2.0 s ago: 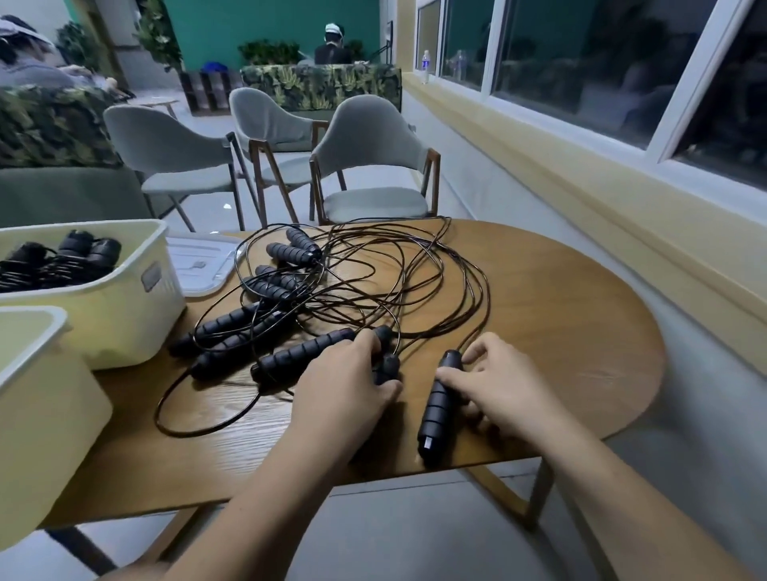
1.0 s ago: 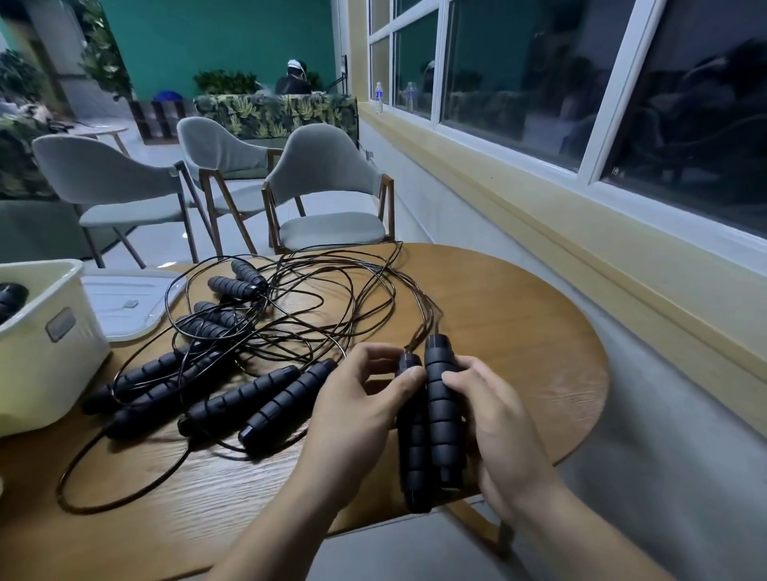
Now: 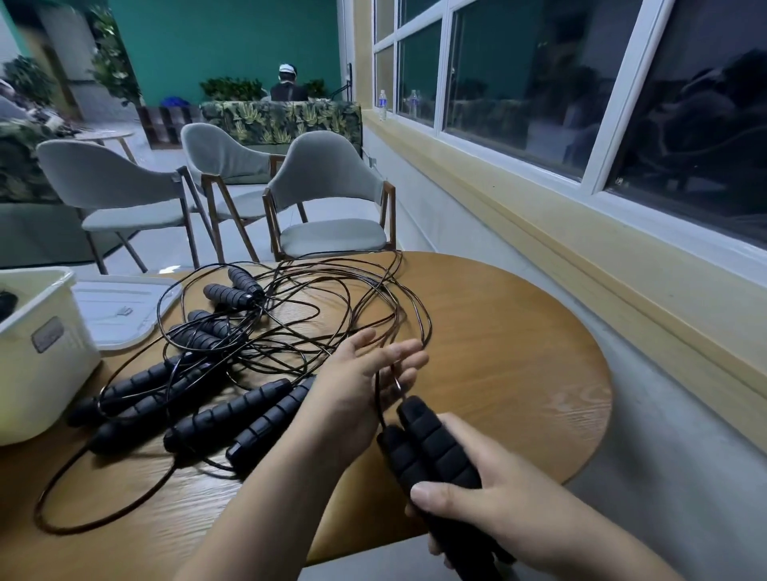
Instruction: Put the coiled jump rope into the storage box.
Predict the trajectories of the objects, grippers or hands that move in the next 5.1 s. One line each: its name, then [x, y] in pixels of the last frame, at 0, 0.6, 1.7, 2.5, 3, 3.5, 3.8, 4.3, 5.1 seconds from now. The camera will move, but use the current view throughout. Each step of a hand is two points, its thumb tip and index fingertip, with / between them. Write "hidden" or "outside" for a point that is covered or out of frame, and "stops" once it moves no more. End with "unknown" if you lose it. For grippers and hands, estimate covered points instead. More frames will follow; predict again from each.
black jump rope with foam handles: [443, 477] [464, 426] [434, 351] [439, 364] [435, 353] [423, 362] [426, 387] [423, 363] [412, 388]
left hand: [402, 351]/[387, 336] [357, 316]/[351, 318] [430, 393]/[434, 412] [381, 317]/[389, 324] [415, 377]/[417, 390] [385, 314]/[398, 323] [368, 307]/[384, 308] [389, 313]/[406, 320] [370, 304]/[383, 310]
right hand: [414, 484]/[401, 424] [440, 451]/[434, 435] [393, 352]/[401, 363] [400, 369]/[410, 354] [401, 343]/[404, 350] [384, 367]/[388, 345] [388, 405]/[391, 386] [389, 354]/[390, 343] [373, 388]/[377, 376]

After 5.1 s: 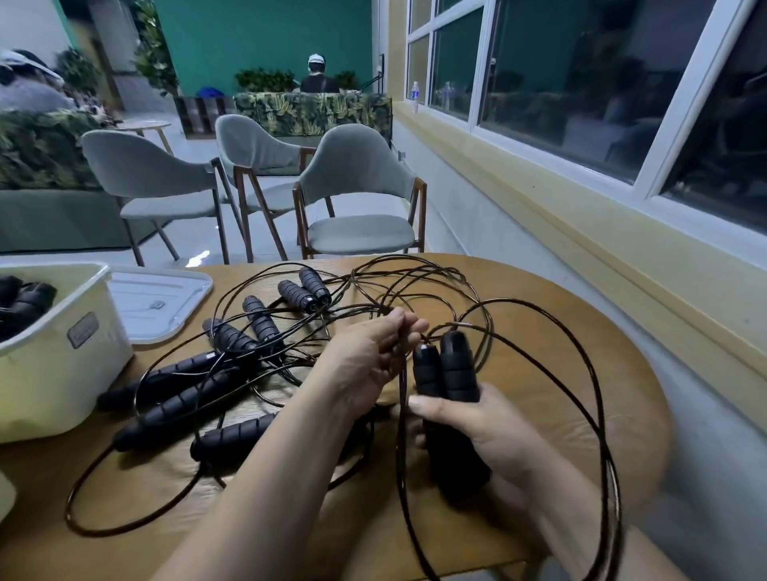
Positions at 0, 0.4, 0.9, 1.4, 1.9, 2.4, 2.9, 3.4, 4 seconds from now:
black jump rope with foam handles: [449, 410] [443, 377] [439, 404] [434, 384] [441, 374] [433, 404] [436, 375] [437, 383] [421, 407]
left hand: [406, 314]/[419, 322] [416, 327]/[431, 337] [404, 317]/[420, 329] [396, 315]/[412, 326] [417, 329]/[429, 338] [382, 311]/[398, 317] [407, 322]/[417, 331] [418, 324]/[427, 341] [390, 312]/[404, 319]
right hand: [408, 409]/[411, 393] [409, 369]/[406, 355] [401, 391]/[400, 379] [396, 382]/[398, 365] [403, 364]/[404, 345] [395, 417]/[396, 407] [402, 369]/[400, 361] [399, 375]/[397, 361] [386, 411]/[376, 396]

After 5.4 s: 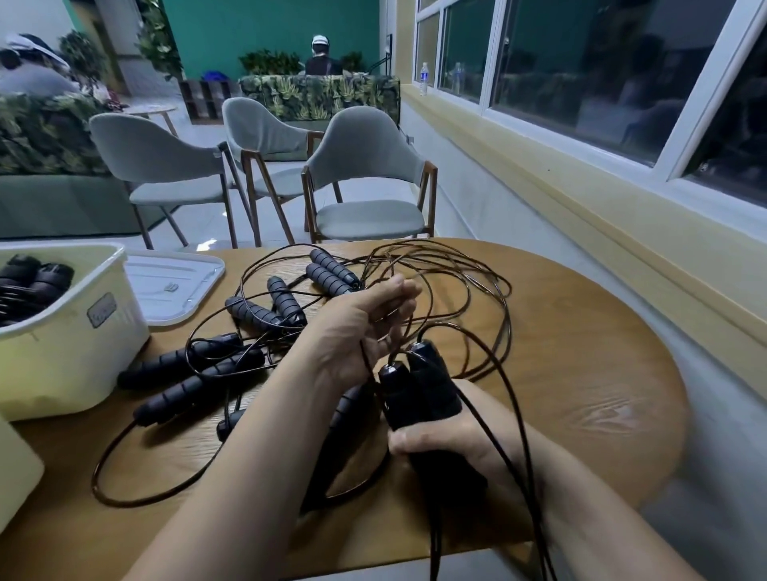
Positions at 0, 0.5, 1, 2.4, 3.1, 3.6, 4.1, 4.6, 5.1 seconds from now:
black jump rope with foam handles: [429, 417] [440, 365] [444, 384] [448, 392] [460, 388] [448, 387] [472, 371] [435, 466] [479, 409]
left hand: [405, 284]/[416, 289] [372, 265]/[349, 263] [364, 279]/[372, 277] [379, 368]/[370, 365] [385, 341]/[408, 370] unknown

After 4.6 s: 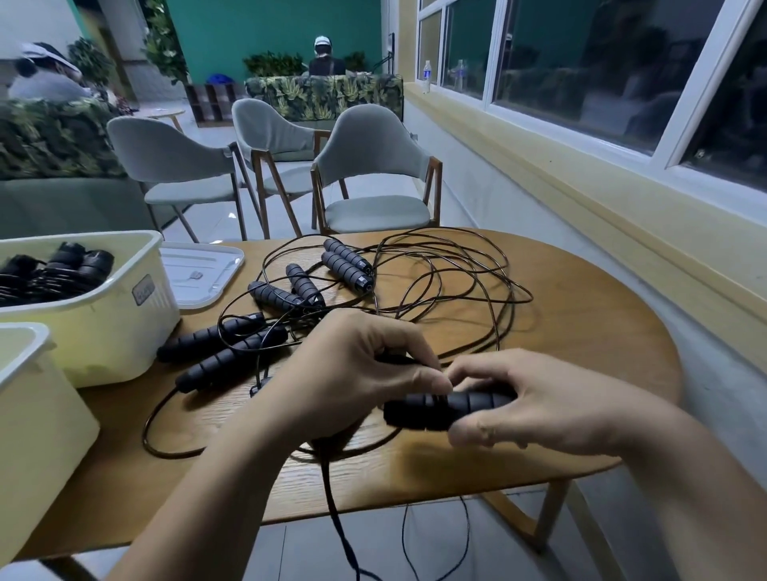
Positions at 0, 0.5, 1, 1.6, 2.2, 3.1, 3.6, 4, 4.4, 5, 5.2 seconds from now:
black jump rope with foam handles: [449, 405] [486, 352] [519, 299] [446, 372] [460, 388] [470, 337] [455, 430] [468, 371] [492, 294] [459, 357] [451, 399]
left hand: [443, 384]/[435, 379] [434, 338]/[433, 368] [478, 376]/[480, 404] [432, 346]/[419, 365] [431, 325]/[423, 366] [468, 389]/[449, 398] [442, 402]/[419, 386] [430, 362]/[424, 375] [463, 355]/[476, 385] [449, 381]/[451, 381] [434, 387]/[432, 382]
right hand: [450, 436]/[434, 398] [519, 370]/[477, 339] [521, 297]/[526, 292] [453, 381]/[460, 371] [485, 375]/[466, 377] [475, 347]/[479, 332] [463, 399]/[456, 406] [512, 353]/[483, 359] [530, 290]/[515, 298] [466, 357]/[469, 350] [462, 374]/[458, 385]

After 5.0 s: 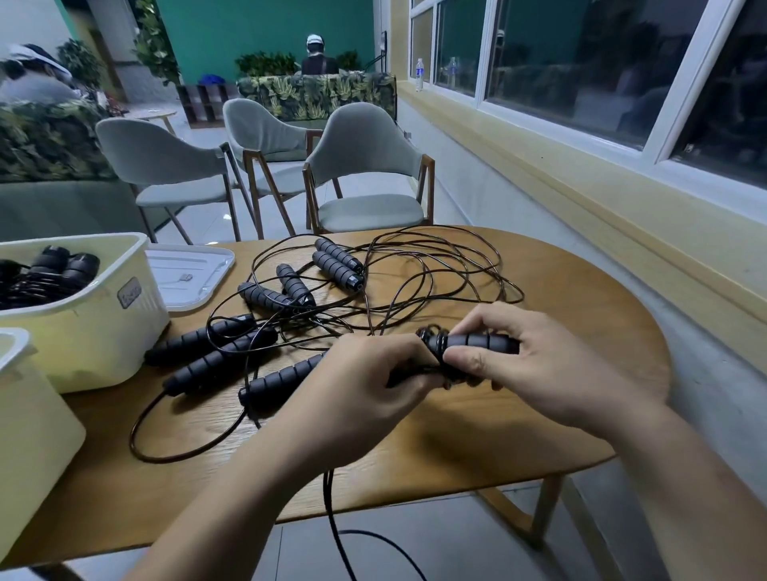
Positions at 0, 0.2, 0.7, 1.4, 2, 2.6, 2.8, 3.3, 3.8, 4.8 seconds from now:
black jump rope with foam handles: [446, 355] [437, 397] [438, 388] [477, 301] [418, 405] [442, 339] [450, 308] [461, 303] [430, 394] [419, 316]
left hand: [436, 379]/[438, 379] [420, 386]/[418, 380] [413, 373]/[419, 367] [473, 389]/[456, 404] [419, 370]/[399, 363] [411, 365]/[410, 391] [455, 364]/[441, 396] [461, 381]/[434, 412] [441, 396]/[411, 388] [396, 335]/[383, 360]
right hand: [453, 355]/[456, 348] [448, 371]/[445, 383] [477, 357]/[465, 377] [509, 285]/[505, 303] [438, 375]/[445, 392] [489, 310]/[474, 331] [505, 287]/[482, 314] [477, 302]/[482, 306] [435, 383]/[436, 383] [470, 298]/[450, 305]

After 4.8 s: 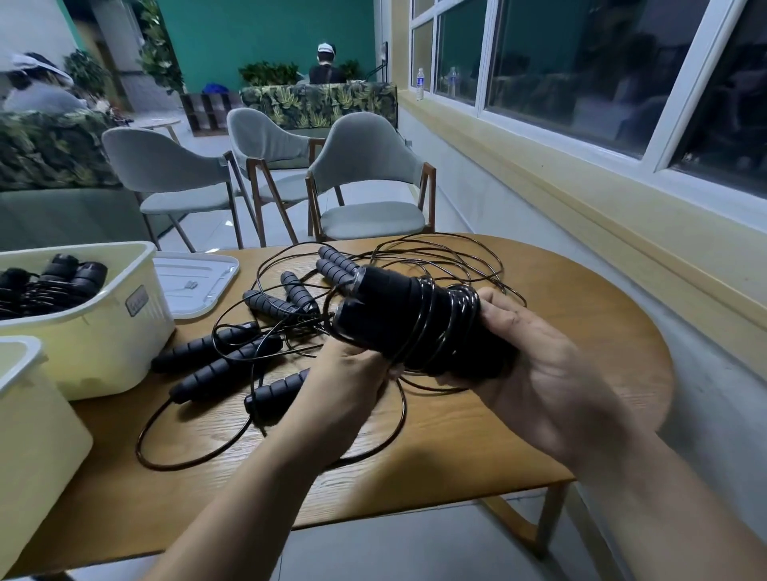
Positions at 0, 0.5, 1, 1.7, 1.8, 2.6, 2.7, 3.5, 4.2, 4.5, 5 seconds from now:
black jump rope with foam handles: [425, 326] [418, 309] [387, 306] outside outside outside outside outside hidden hidden hidden
left hand: [402, 343]/[388, 369] [408, 338]/[412, 325] [358, 296]/[383, 304] [25, 269]/[72, 288] outside/[9, 293] outside outside outside [244, 314]/[236, 316] [299, 294]/[297, 289] [338, 289]/[367, 269]
right hand: [476, 307]/[456, 314] [475, 301]/[451, 305] [436, 298]/[418, 310] [146, 341]/[121, 337] [97, 345]/[83, 338] outside outside outside [281, 349]/[277, 334] [353, 342]/[346, 333] [386, 324]/[378, 317]

